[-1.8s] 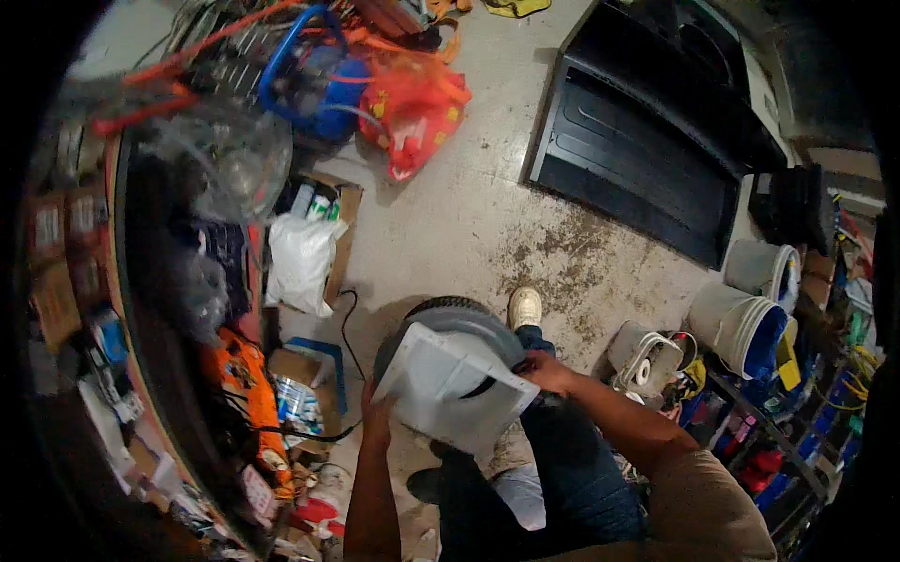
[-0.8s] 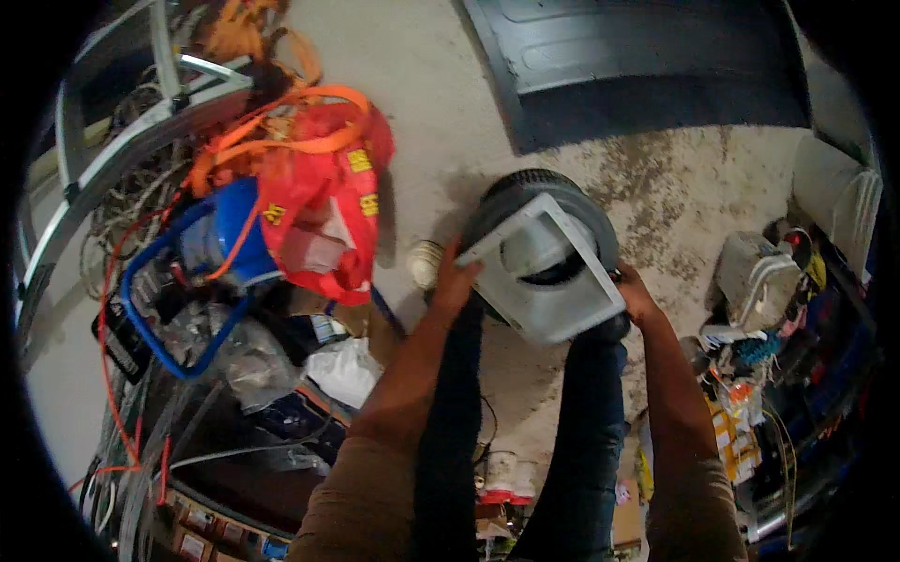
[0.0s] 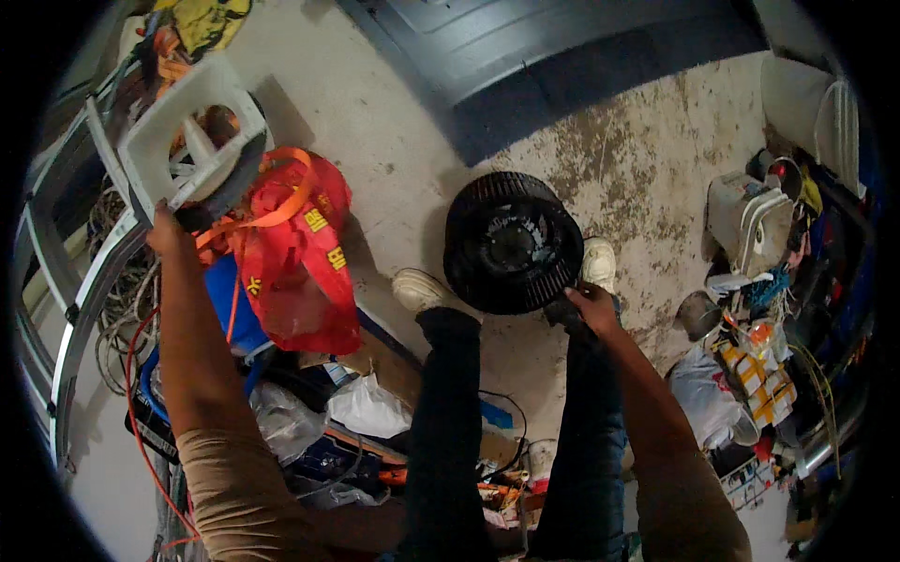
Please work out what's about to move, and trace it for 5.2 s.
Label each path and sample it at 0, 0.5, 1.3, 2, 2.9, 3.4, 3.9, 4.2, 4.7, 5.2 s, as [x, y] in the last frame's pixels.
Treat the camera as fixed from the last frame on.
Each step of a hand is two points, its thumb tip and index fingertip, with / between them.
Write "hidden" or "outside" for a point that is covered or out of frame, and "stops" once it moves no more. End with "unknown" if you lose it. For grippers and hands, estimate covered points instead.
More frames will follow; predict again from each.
gray square plastic vent adapter with round collar: [195, 143] [229, 135] [240, 111] stops
black centrifugal fan wheel: [512, 243] [511, 245] [544, 351] [591, 560] [552, 550] [557, 522] [530, 541] [556, 517] [604, 549] [614, 528]
dark gray work glove with orange cuff: [570, 316] [559, 319] [692, 438] outside outside outside [550, 547] outside outside hidden
left hand: [167, 196]/[164, 210] [193, 183]/[170, 193] [556, 447]/[542, 425] outside outside outside [533, 555]/[540, 516] outside outside [402, 529]/[439, 509]
right hand: [568, 290]/[576, 288] [553, 282]/[554, 288] [722, 409]/[722, 385] outside [651, 546]/[697, 469] [659, 541]/[701, 465] [641, 546]/[670, 470] [663, 539]/[686, 475] [718, 545]/[740, 460] [778, 484]/[748, 467]

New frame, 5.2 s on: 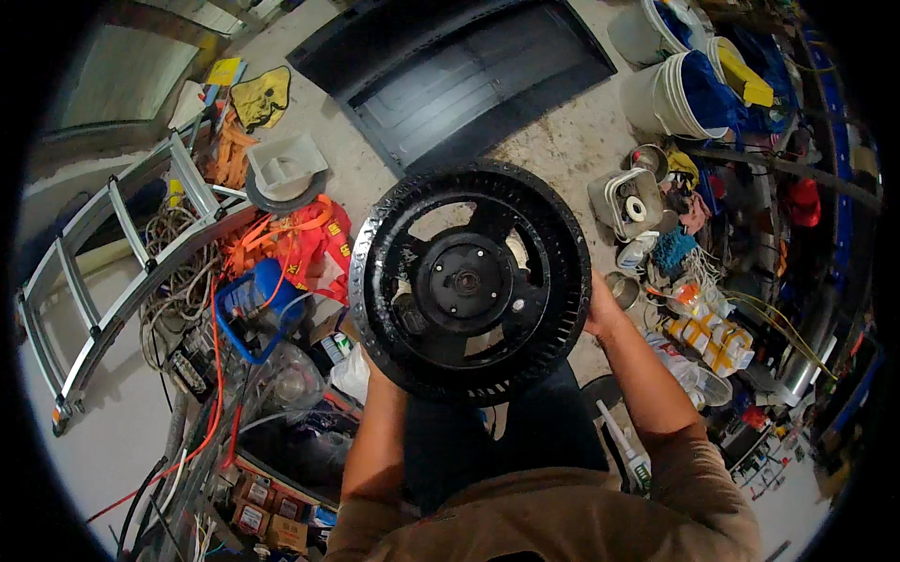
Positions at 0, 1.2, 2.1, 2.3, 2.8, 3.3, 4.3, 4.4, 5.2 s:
black centrifugal fan wheel: [470, 282] [528, 275] [484, 233] [389, 239] [204, 184] [116, 150] outside hidden hidden
dark gray work glove with orange cuff: hidden [506, 312] [372, 319] [369, 342] [234, 290] [148, 246] [82, 101] [87, 85] hidden
left hand: [375, 307]/[393, 297] [490, 331]/[511, 302] [366, 318]/[381, 308] [343, 291]/[356, 289] [146, 318]/[167, 264] [86, 251]/[109, 228] unknown
right hand: [575, 255]/[552, 258] [621, 235]/[595, 240] [606, 236]/[600, 270] [479, 239]/[502, 254] [437, 43]/[386, 88] [177, 15]/[155, 50] unknown

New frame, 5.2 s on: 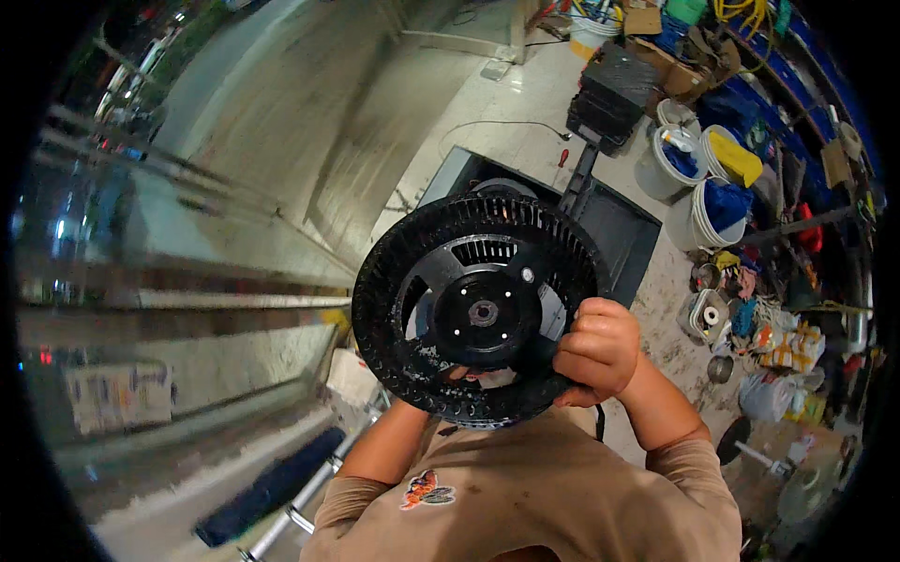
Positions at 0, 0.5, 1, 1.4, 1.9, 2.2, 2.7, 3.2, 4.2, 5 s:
black centrifugal fan wheel: [481, 309] [382, 168] [386, 180] [404, 213] [389, 250] [380, 258] [398, 272] [404, 275] [495, 217] [496, 232]
right hand: [549, 400]/[561, 361] [365, 213]/[389, 195] [378, 188]/[392, 183] [386, 186]/[398, 180] [506, 191]/[511, 192] [507, 223]/[511, 220] [505, 228]/[504, 226] [501, 232]/[501, 229] [566, 198]/[584, 199] [566, 205]/[586, 200]

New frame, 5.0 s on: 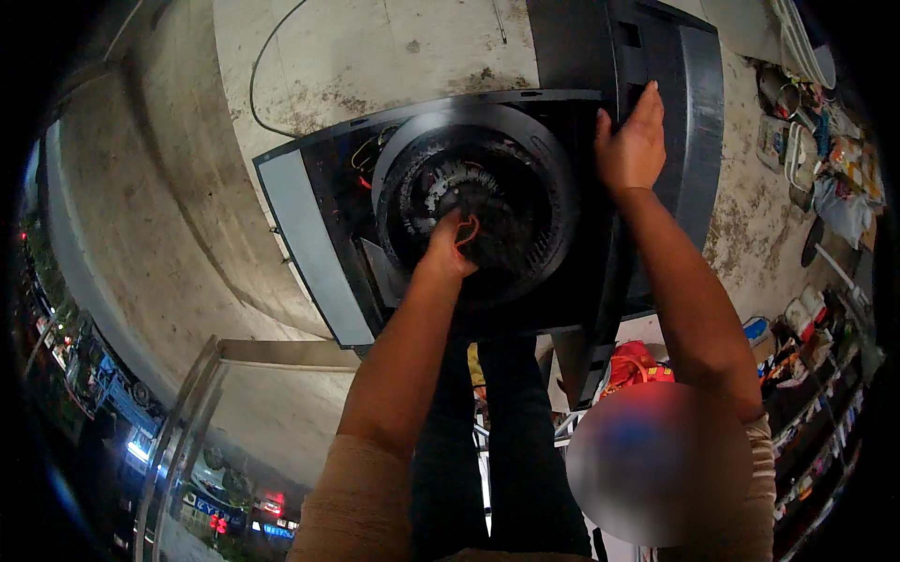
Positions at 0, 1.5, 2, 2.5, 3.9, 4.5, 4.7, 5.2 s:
black centrifugal fan wheel: [467, 211] [464, 199] [460, 194] [470, 197] stops
dark gray work glove with orange cuff: [485, 239] [490, 215] [491, 238] [422, 396] [163, 466] [60, 316] hidden hidden
left hand: [456, 204]/[474, 207] [457, 189]/[474, 189] [476, 210]/[476, 223] [411, 364]/[418, 368] [134, 447]/[145, 451] [47, 291]/[55, 295] unknown
right hand: [606, 110]/[657, 84] [602, 109]/[653, 80] [599, 110]/[649, 80] [603, 108]/[656, 76] [699, 437]/[750, 392] outside outside [269, 280]/[568, 302]

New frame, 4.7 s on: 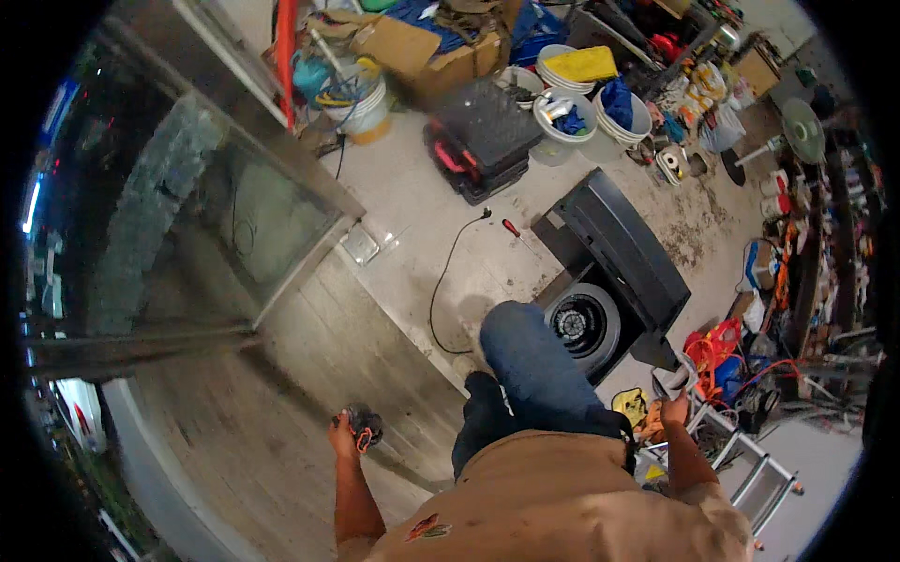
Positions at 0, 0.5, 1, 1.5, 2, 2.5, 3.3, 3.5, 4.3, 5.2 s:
dark gray work glove with orange cuff: [364, 426] [333, 334] [403, 168] [494, 177] [521, 272] [552, 313] [565, 317] [584, 318] [582, 319] [569, 321]
rusty metal pliers: [503, 406] [503, 406] [503, 406] [503, 406] [503, 406] [503, 406] [507, 408] [499, 410] [562, 440] [578, 345]
left hand: [343, 411]/[347, 414] [311, 310]/[320, 311] [409, 140]/[410, 151] [524, 170]/[515, 165] [543, 266]/[538, 265] [566, 311]/[563, 309] [578, 315]/[577, 310] [594, 315]/[595, 310] [572, 318]/[582, 321] [558, 319]/[562, 317]
right hand: [664, 400]/[683, 390] [597, 304]/[616, 296] [589, 336]/[611, 344] [379, 430]/[381, 456] [442, 456]/[454, 469] [461, 447]/[470, 461] [489, 406]/[506, 419] [483, 408]/[501, 421] [554, 437]/[564, 446] [567, 355]/[583, 359]

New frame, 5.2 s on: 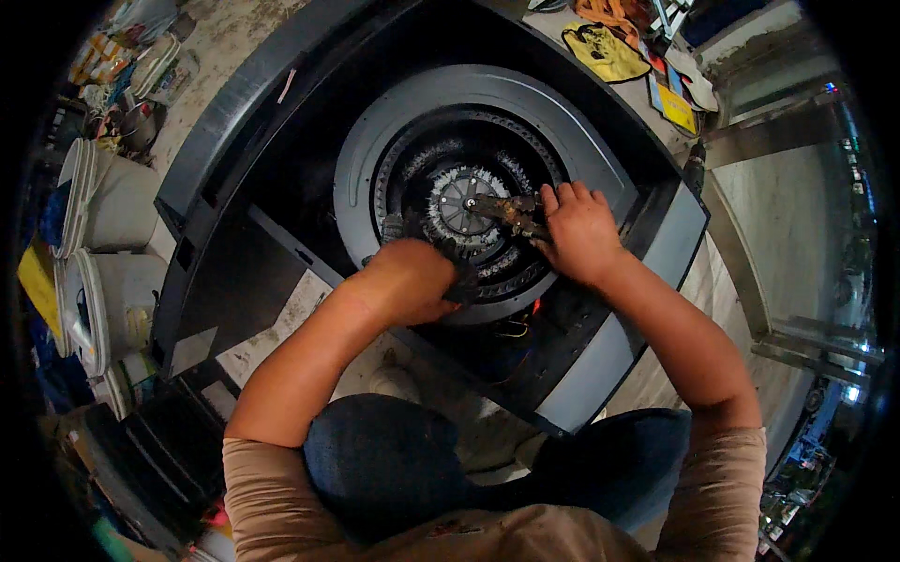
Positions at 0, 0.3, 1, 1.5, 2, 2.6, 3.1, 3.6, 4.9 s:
black centrifugal fan wheel: [467, 204] [466, 204] [465, 205] [464, 206] [464, 205] [459, 206] [419, 206] [422, 203] [530, 176]
dark gray work glove with orange cuff: [444, 264] [447, 261] [378, 197] [432, 265] [385, 209] [378, 207] [364, 262] [370, 260] [560, 52]
rusty metal pliers: [512, 212] [511, 213] [509, 214] [509, 213] [509, 213] [504, 214] [461, 210] [463, 208] [634, 245]
left hand: [447, 307]/[437, 288] [445, 308]/[436, 287] [420, 271]/[404, 256] [431, 286]/[414, 267] [424, 283]/[413, 263] [404, 276]/[403, 260] [361, 284]/[361, 259] [363, 280]/[366, 256] [570, 54]/[556, 41]
right hand: [543, 242]/[550, 190] [541, 239]/[547, 195] [551, 238]/[547, 200] [553, 232]/[549, 205] [552, 242]/[546, 198] [549, 239]/[541, 202] [492, 238]/[493, 205] [497, 231]/[496, 185] [624, 265]/[645, 249]

